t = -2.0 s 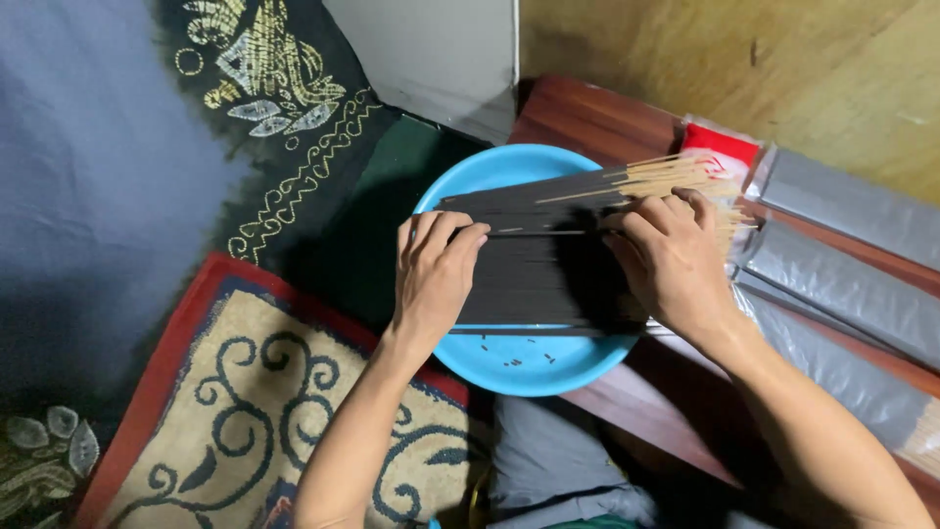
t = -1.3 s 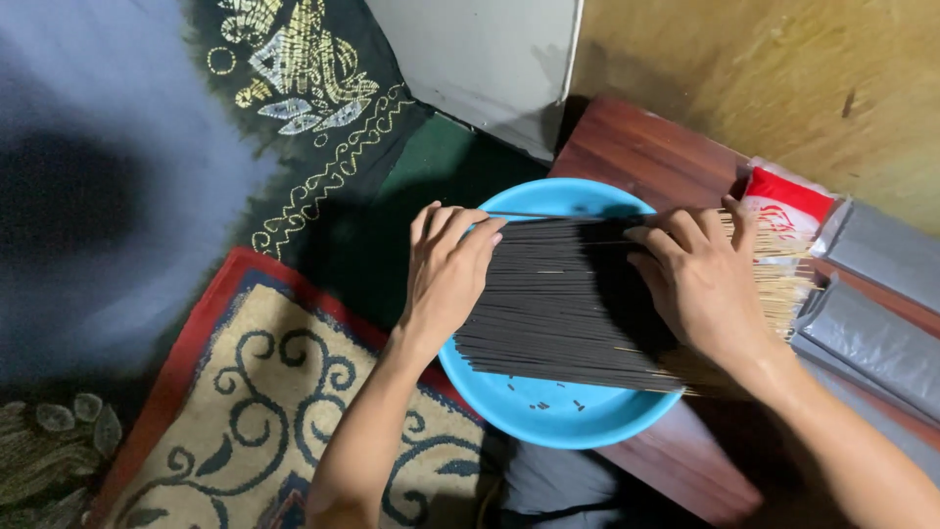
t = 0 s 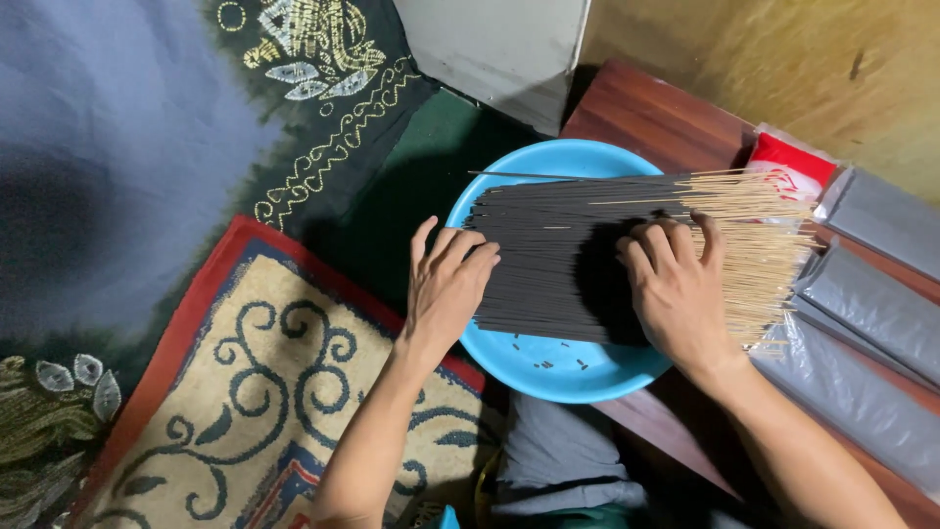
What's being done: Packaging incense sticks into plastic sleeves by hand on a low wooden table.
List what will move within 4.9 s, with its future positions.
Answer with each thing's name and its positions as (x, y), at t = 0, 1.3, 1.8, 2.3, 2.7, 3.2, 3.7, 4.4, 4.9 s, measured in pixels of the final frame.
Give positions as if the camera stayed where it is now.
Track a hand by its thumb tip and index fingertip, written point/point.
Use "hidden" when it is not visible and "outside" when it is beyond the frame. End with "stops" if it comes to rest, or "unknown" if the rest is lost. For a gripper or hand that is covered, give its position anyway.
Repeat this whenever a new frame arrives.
left hand: (499, 255)/(495, 246) (877, 486)/(868, 474) outside outside outside outside outside outside outside
right hand: (623, 249)/(626, 247) outside outside outside outside outside outside outside outside

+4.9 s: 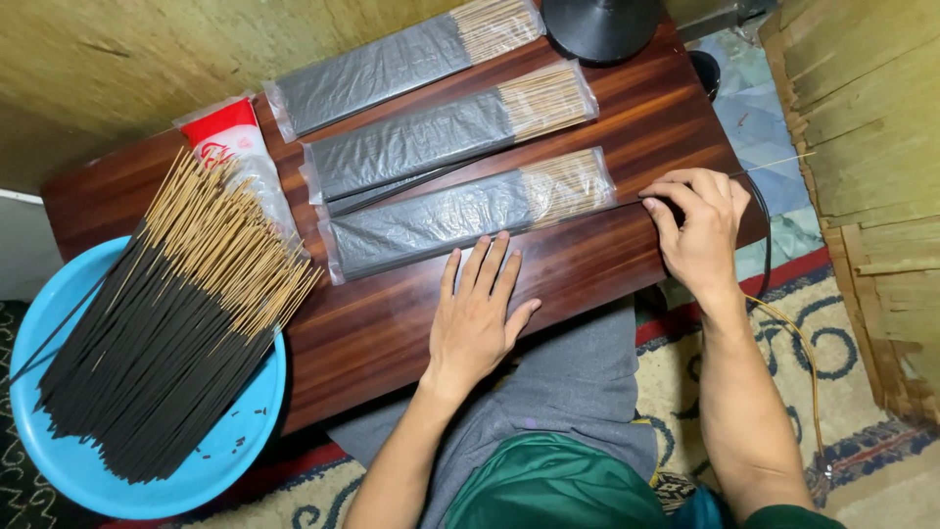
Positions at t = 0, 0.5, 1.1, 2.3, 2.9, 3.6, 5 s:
single black incense stick: (687, 185) (665, 192) (662, 194) (645, 200) (634, 203) (605, 209) (547, 222)
right hand: (644, 200)/(642, 194) (619, 205)/(618, 199) (637, 202)/(631, 199) (635, 203)/(634, 197) (646, 200)/(644, 196) (646, 201)/(649, 192) (640, 200)/(639, 197)

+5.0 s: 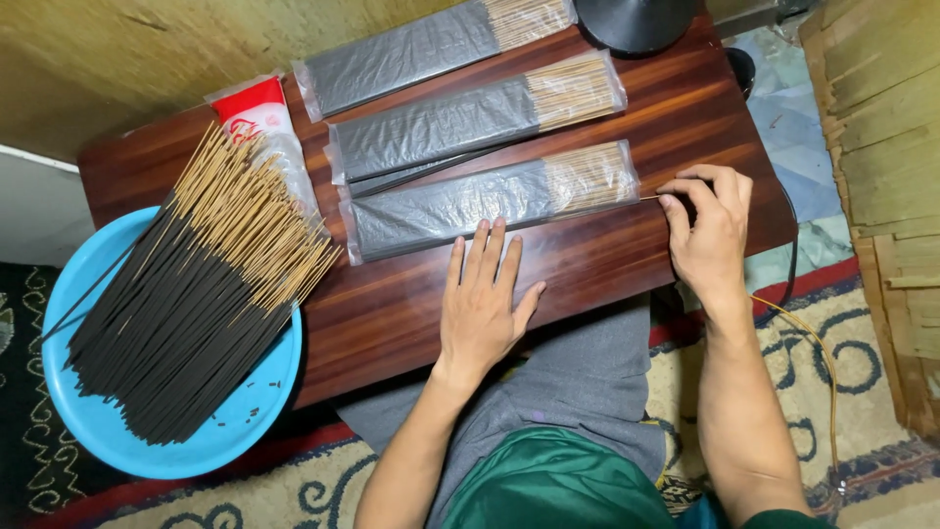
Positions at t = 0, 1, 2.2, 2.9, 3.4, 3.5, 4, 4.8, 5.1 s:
single black incense stick: (566, 215) (536, 220) (512, 227) hidden hidden hidden hidden hidden hidden
left hand: (546, 282)/(519, 238) (529, 268)/(492, 233) (536, 271)/(495, 228) (534, 271)/(496, 228) (535, 271)/(496, 229) (534, 271)/(496, 227) (535, 270)/(498, 225) (490, 263)/(445, 201) (472, 265)/(424, 199)
right hand: (663, 196)/(662, 194) (661, 198)/(659, 195) (645, 202)/(640, 194) (612, 207)/(634, 194) (588, 217)/(613, 201) (584, 219)/(610, 202) (572, 227)/(600, 208) (484, 248)/(493, 186) (475, 252)/(484, 186)

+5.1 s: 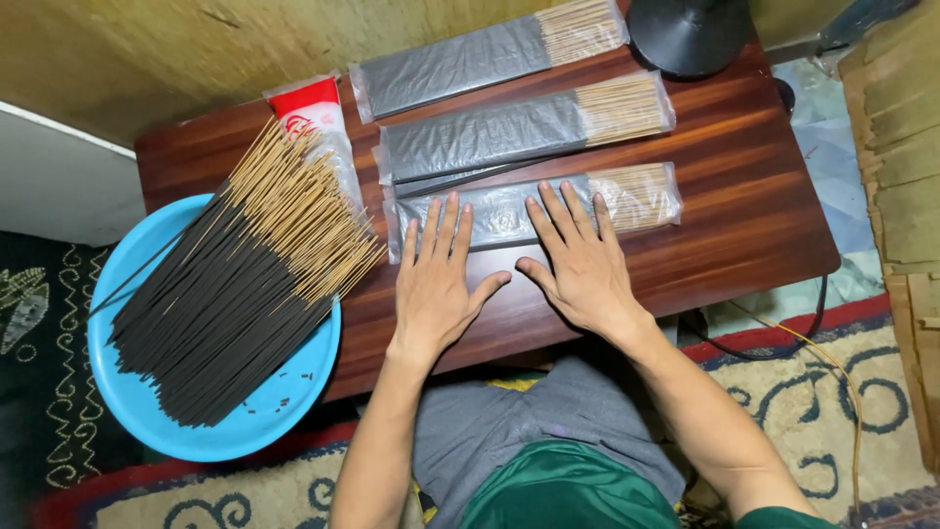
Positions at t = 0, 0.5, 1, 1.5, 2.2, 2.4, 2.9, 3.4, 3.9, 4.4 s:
left hand: (511, 275)/(468, 206) (499, 267)/(444, 204) (504, 271)/(441, 209) (500, 276)/(435, 220) (526, 289)/(470, 219) (530, 284)/(476, 214) (526, 273)/(475, 205) (519, 274)/(477, 208) (513, 270)/(449, 212) (513, 283)/(462, 220)
right hand: (516, 262)/(530, 198) (539, 249)/(559, 190) (506, 258)/(531, 194) (511, 263)/(532, 196) (548, 250)/(573, 184) (524, 261)/(544, 189) (523, 251)/(542, 180) (506, 261)/(516, 196) (556, 233)/(589, 168) (551, 245)/(574, 183)

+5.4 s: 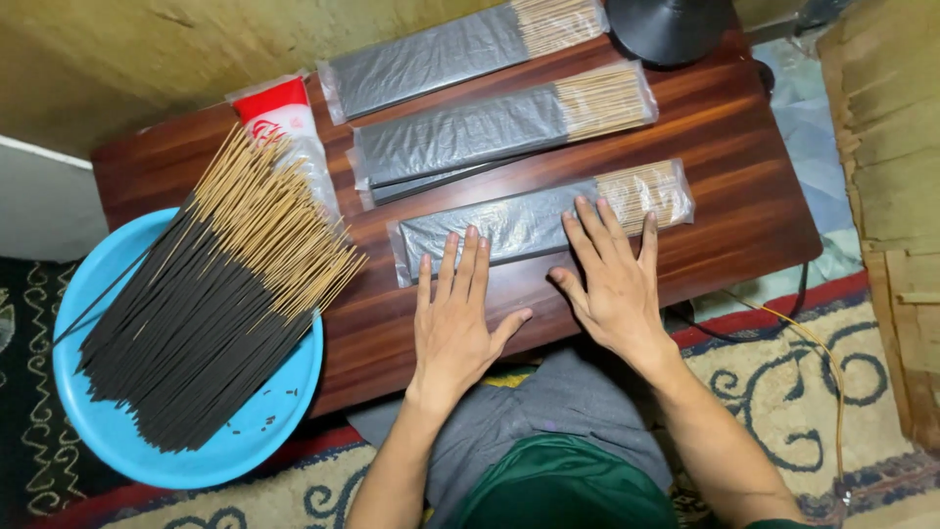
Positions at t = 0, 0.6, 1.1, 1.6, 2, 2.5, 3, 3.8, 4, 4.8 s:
clear plastic sleeve of incense sticks: (540, 222) (551, 225) (552, 226) (552, 226) (561, 231) (639, 251) (712, 279) (739, 276) (735, 276) (710, 261)
left hand: (533, 312)/(486, 237) (540, 313)/(501, 239) (540, 313)/(503, 241) (537, 314)/(502, 241) (543, 318)/(509, 244) (608, 338)/(589, 254) (662, 360)/(662, 267) (686, 362)/(687, 275) (689, 369)/(685, 284) (546, 249)/(505, 200)
right hand: (548, 271)/(565, 215) (691, 227)/(700, 216) (702, 220)/(704, 225) (701, 225)/(703, 221) (710, 236)/(713, 235) (793, 269)/(801, 266) (877, 334)/(851, 286) (860, 296)/(842, 270) (855, 287)/(834, 268) (845, 257)/(833, 234)

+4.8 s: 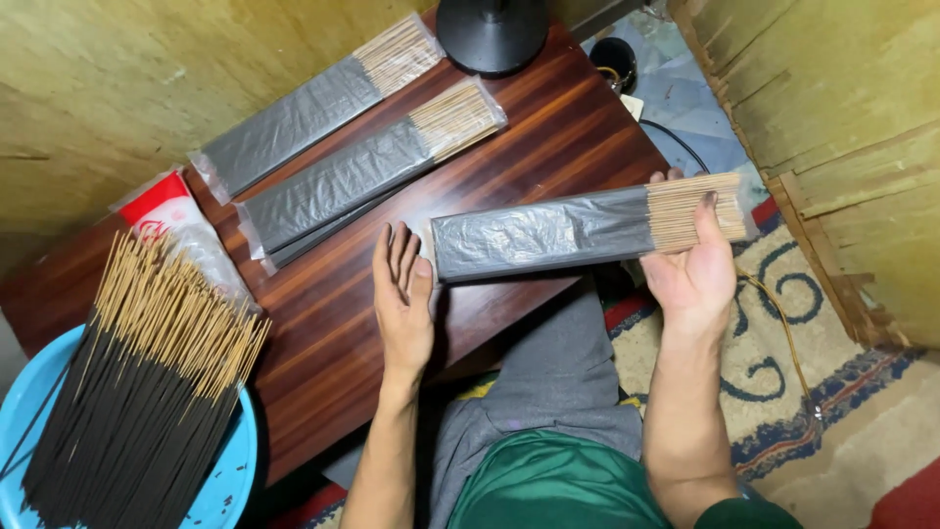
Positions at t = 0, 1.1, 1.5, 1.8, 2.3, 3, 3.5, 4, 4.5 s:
clear plastic sleeve of incense sticks: (587, 229) (346, 133) (352, 130) (361, 145) (374, 153) (369, 157) (374, 162) (369, 160) (362, 158)
left hand: (428, 261)/(386, 225) (181, 209)/(223, 192) (200, 207)/(229, 196) (229, 188)/(239, 186) (240, 188)/(240, 196) (331, 257)/(294, 161) (321, 247)/(286, 170) (320, 242)/(284, 173) (312, 237)/(270, 169)
right hand: (711, 191)/(700, 172) (455, 21)/(429, 31) (461, 22)/(431, 31) (471, 49)/(453, 54) (475, 92)/(484, 70) (423, 191)/(363, 110) (428, 176)/(374, 127) (423, 173)/(364, 125) (415, 173)/(359, 123)

